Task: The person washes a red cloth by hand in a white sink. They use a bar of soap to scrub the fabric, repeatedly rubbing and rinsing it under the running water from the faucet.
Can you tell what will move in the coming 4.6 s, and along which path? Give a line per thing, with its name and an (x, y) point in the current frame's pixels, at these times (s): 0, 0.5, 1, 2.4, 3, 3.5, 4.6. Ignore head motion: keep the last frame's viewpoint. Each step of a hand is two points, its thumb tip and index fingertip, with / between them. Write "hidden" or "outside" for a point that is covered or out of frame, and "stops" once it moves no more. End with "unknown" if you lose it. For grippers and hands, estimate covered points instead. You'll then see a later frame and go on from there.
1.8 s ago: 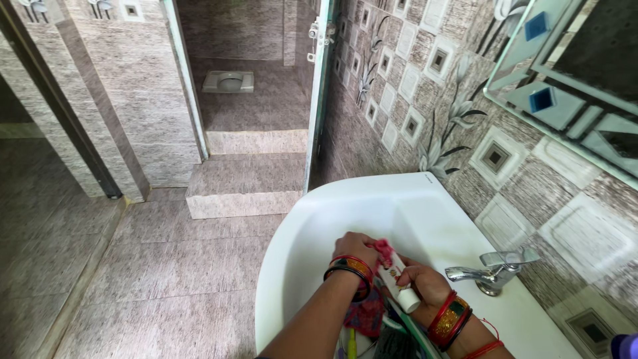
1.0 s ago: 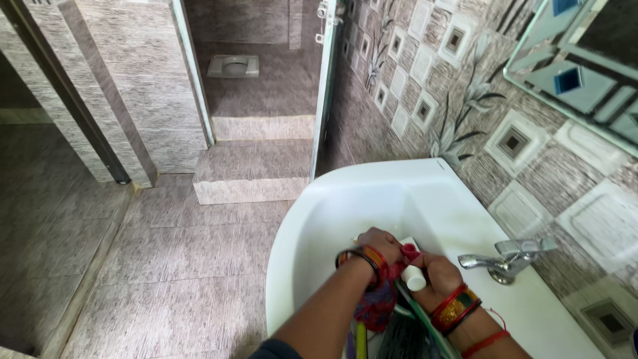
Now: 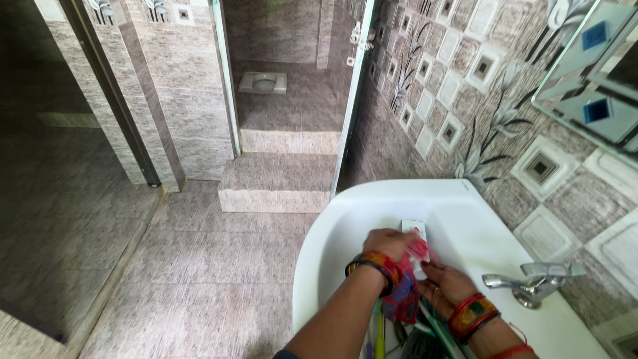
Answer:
white toothpaste tube: (417, 249) (414, 254) (412, 260) (416, 259) (416, 262) (421, 254) (428, 267)
red and purple cloth: (403, 287) (414, 287) (404, 294) (405, 305) (408, 305) (402, 300) (398, 293)
left hand: (420, 243)/(410, 247) (421, 276)/(416, 261) (418, 283)/(412, 261) (424, 289)/(420, 268) (421, 291)/(420, 266) (421, 264)/(416, 243) (415, 252)/(415, 253)
right hand: (428, 261)/(418, 260) (431, 269)/(418, 266) (425, 264)/(413, 264) (427, 266)/(415, 268) (423, 266)/(411, 267) (419, 272)/(412, 263) (432, 265)/(419, 254)

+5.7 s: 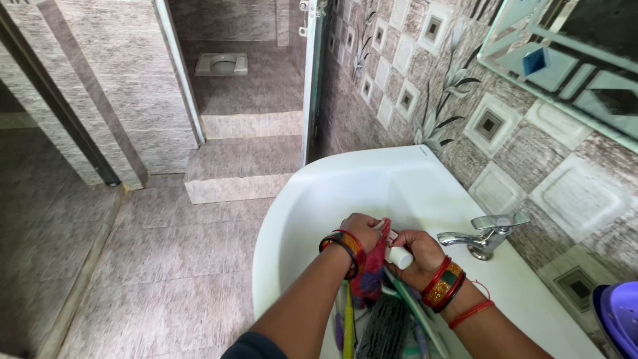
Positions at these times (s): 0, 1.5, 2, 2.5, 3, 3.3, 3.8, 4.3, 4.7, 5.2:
white toothpaste tube: (395, 246) (400, 264) (393, 265) (396, 261) (388, 255) (386, 239) (393, 246) stops
red and purple cloth: (370, 271) (372, 285) (370, 281) (374, 275) (364, 287) (367, 278) stops
left hand: (384, 236)/(386, 232) (390, 241)/(389, 237) (390, 237)/(393, 233) (391, 237)/(391, 232) (388, 248)/(389, 244) (387, 236)/(382, 229) (390, 239)/(387, 238) (384, 235)/(378, 230) stops
right hand: (396, 241)/(393, 237) (393, 255)/(387, 243) (392, 253)/(388, 247) (396, 253)/(386, 233) (399, 241)/(386, 239) (394, 233)/(383, 231) (397, 237)/(384, 235) (393, 238)/(382, 236) stops

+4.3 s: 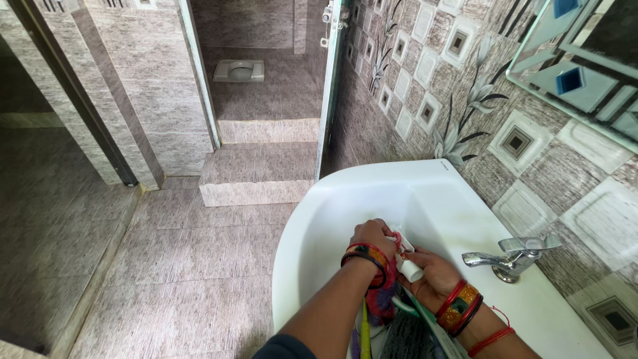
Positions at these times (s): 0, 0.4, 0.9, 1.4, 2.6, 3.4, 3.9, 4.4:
white toothpaste tube: (407, 258) (405, 260) (408, 260) (411, 263) (409, 267) (403, 273) (408, 269) (415, 274)
right hand: (411, 252)/(400, 249) (409, 253)/(397, 250) (409, 251)/(399, 251) (411, 253)/(400, 247) (416, 245)/(401, 244) (409, 272)/(395, 253) (411, 268)/(398, 248) (409, 266)/(401, 254)

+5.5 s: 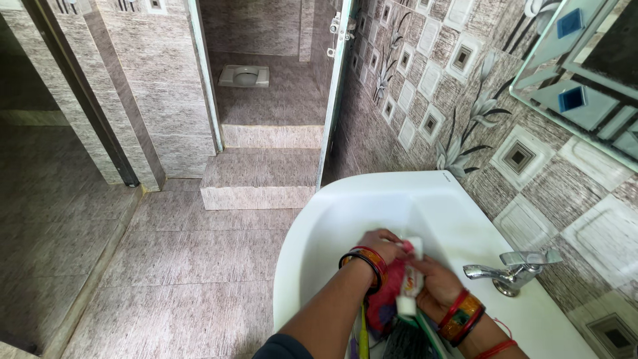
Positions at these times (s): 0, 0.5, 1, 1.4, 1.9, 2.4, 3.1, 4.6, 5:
white toothpaste tube: (411, 277) (405, 265) (405, 272) (410, 266) (408, 272) (408, 287) (414, 288) (414, 279) (406, 260)
red and purple cloth: (385, 294) (381, 300) (382, 302) (381, 298) (382, 303) (386, 302) (386, 308) (389, 291) (381, 296)
left hand: (406, 256)/(400, 248) (406, 267)/(398, 261) (408, 265)/(401, 257) (402, 278)/(400, 268) (403, 267)/(397, 262) (404, 261)/(399, 252) (412, 265)/(406, 268) (406, 251)/(400, 248) (407, 269)/(401, 264)
right hand: (410, 258)/(396, 255) (416, 259)/(402, 259) (415, 258)/(399, 259) (419, 263)/(404, 262) (415, 263)/(401, 261) (412, 270)/(401, 265) (415, 288)/(412, 280) (416, 264)/(400, 255) (413, 265)/(403, 261)

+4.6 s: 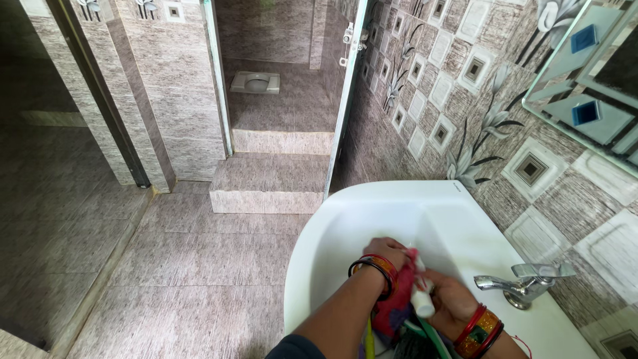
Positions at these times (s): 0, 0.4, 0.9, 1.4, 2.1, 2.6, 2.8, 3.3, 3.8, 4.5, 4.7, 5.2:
white toothpaste tube: (421, 288) (413, 269) (417, 271) (420, 280) (410, 254) (415, 256) (418, 263) (421, 252) (412, 276) (424, 295) (418, 295) (420, 289)
red and purple cloth: (395, 300) (386, 305) (392, 306) (394, 313) (386, 315) (389, 316) (387, 315) (387, 316) (385, 312) (394, 310) (390, 316) (388, 312)
left hand: (413, 259)/(406, 257) (414, 278)/(408, 273) (417, 269)/(409, 263) (423, 286)/(417, 279) (407, 301)/(402, 287) (410, 287)/(390, 276) (405, 278)/(381, 268) (403, 269)/(390, 266) (406, 268)/(400, 264) (420, 291)/(425, 282) (411, 271)/(412, 267) (411, 267)/(411, 264)
right hand: (423, 273)/(407, 264) (419, 274)/(410, 270) (424, 270)/(411, 262) (428, 275)/(417, 269) (425, 264)/(412, 265) (413, 274)/(403, 273) (423, 278)/(411, 278) (418, 269)/(407, 271) (419, 277)/(412, 282) (431, 264)/(405, 269) (419, 287)/(412, 285) (420, 297)/(414, 281)

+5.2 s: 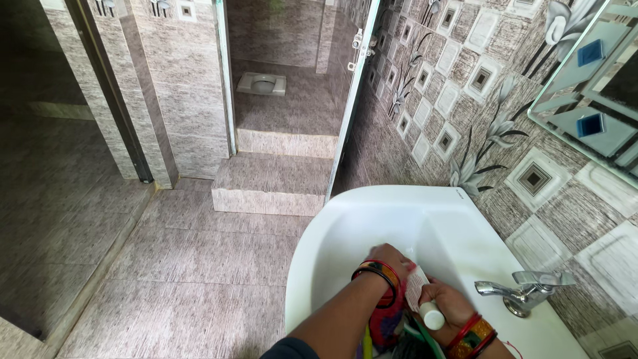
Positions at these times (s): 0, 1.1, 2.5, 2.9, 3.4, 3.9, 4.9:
white toothpaste tube: (421, 293) (428, 296) (426, 300) (424, 291) (427, 314) (428, 307) (422, 301)
left hand: (413, 271)/(412, 268) (423, 289)/(423, 287) (426, 286)/(417, 279) (418, 293)/(413, 285) (424, 305)/(428, 300) (420, 279)/(430, 279) (418, 276)/(412, 274)
right hand: (421, 301)/(415, 286) (432, 284)/(422, 280) (429, 299)/(414, 277) (430, 283)/(421, 281) (444, 263)/(404, 282) (427, 297)/(426, 295) (426, 303)/(421, 290)

